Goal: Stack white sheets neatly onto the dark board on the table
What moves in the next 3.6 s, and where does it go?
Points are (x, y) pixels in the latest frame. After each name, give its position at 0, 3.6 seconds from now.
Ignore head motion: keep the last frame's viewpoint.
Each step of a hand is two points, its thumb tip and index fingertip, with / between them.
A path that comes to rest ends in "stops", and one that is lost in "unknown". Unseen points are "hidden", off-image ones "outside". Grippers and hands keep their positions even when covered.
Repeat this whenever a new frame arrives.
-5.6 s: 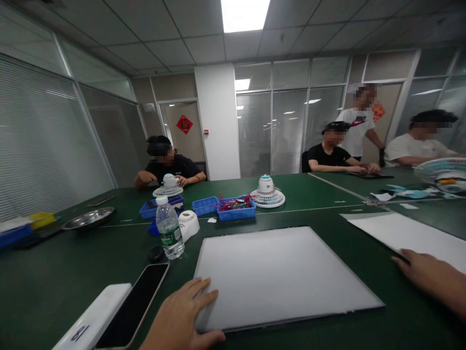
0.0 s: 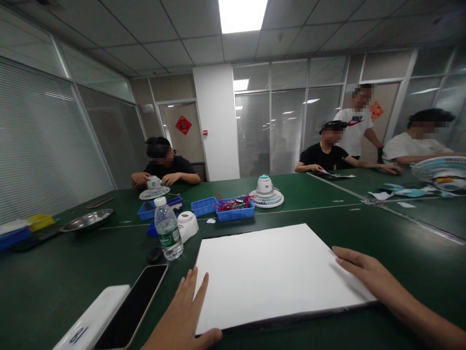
opaque white sheet: (266, 270) (280, 266)
left hand: (218, 330)/(207, 276) (224, 320)/(217, 282)
right hand: (338, 258)/(333, 251) (347, 262)/(346, 260)

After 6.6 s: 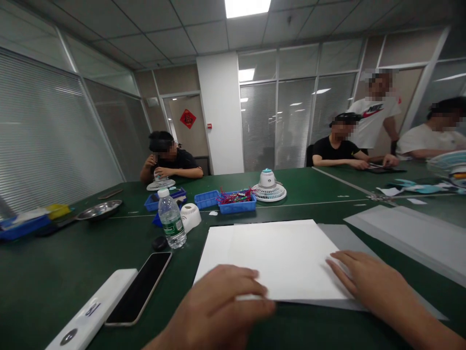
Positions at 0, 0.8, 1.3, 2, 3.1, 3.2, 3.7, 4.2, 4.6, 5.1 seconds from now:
translucent white film sheet: (320, 264) (272, 258) (267, 258) (223, 260) (223, 260) (223, 260) hidden hidden hidden hidden
translucent white film sheet: (426, 241) (426, 241) (426, 241) (418, 241) (317, 258) (306, 257) (294, 258) (277, 258) (266, 258) (267, 259)
right hand: (331, 265)/(331, 260) (330, 278)/(317, 256) (331, 268)/(320, 247) (390, 247)/(383, 242) (315, 294)/(301, 279) (322, 281)/(311, 265) (336, 262)/(334, 258) (321, 296)/(308, 267) (318, 306)/(300, 275) (321, 297)/(301, 269)

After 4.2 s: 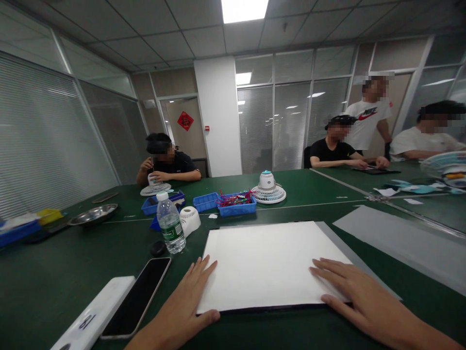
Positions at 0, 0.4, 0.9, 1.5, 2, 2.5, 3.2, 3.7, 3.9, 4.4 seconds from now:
translucent white film sheet: (284, 262) (273, 263) (274, 263) (268, 268) (268, 268) (268, 268) hidden hidden hidden hidden
translucent white film sheet: (415, 243) (415, 243) (415, 243) (418, 243) (376, 251) (325, 263) (279, 268) (277, 264) (273, 263) (272, 263)
right hand: (327, 300)/(312, 270) (325, 311)/(305, 279) (327, 301)/(306, 272) (380, 248)/(380, 242) (351, 253)/(345, 238) (345, 259)/(342, 246) (341, 262)/(343, 248) (340, 260)/(337, 246) (338, 263)/(332, 248) (334, 270)/(327, 252)

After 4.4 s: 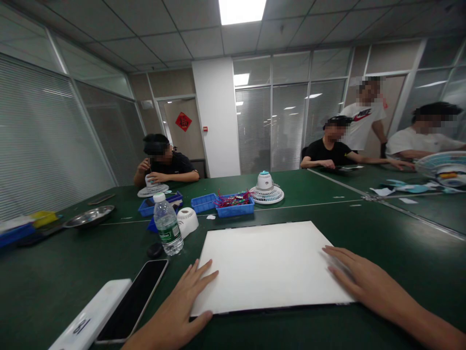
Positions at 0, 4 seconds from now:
left hand: (209, 313)/(217, 274) (229, 342)/(226, 279)

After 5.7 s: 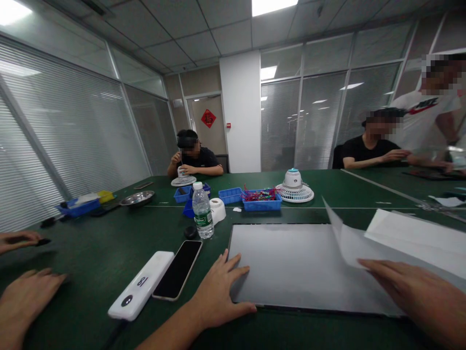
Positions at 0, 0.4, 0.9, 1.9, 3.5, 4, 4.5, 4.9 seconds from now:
translucent white film sheet: hidden hidden hidden hidden hidden (347, 269) (325, 266) (308, 263)
translucent white film sheet: hidden (342, 265) (319, 269) (309, 264) (312, 268) (312, 268) hidden hidden
left hand: (256, 316)/(249, 268) (258, 315)/(250, 268) (254, 312)/(248, 258) (252, 316)/(249, 271) (251, 315)/(248, 267) (252, 311)/(250, 266) stops

